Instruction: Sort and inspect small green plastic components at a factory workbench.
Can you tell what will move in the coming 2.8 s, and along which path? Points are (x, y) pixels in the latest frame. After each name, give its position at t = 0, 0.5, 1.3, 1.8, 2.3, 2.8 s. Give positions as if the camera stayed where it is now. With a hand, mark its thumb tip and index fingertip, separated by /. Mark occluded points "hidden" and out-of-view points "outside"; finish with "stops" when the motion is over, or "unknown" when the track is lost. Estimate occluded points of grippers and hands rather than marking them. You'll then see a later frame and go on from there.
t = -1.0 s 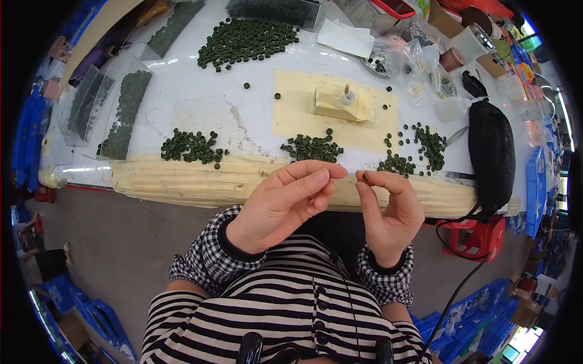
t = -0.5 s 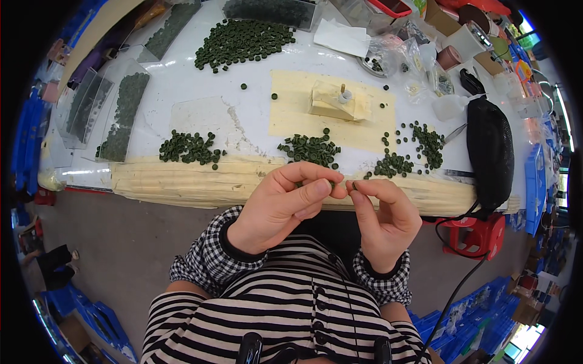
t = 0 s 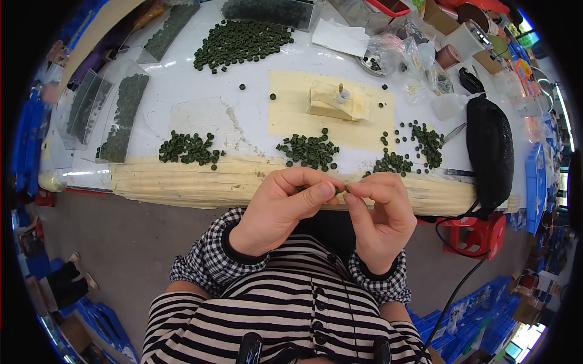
left hand: (323, 185)/(336, 185) (334, 190)/(343, 188) (332, 192)/(337, 184) (327, 193)/(332, 175) stops
right hand: (345, 196)/(352, 186) (344, 192)/(351, 184) (337, 199)/(343, 185) stops

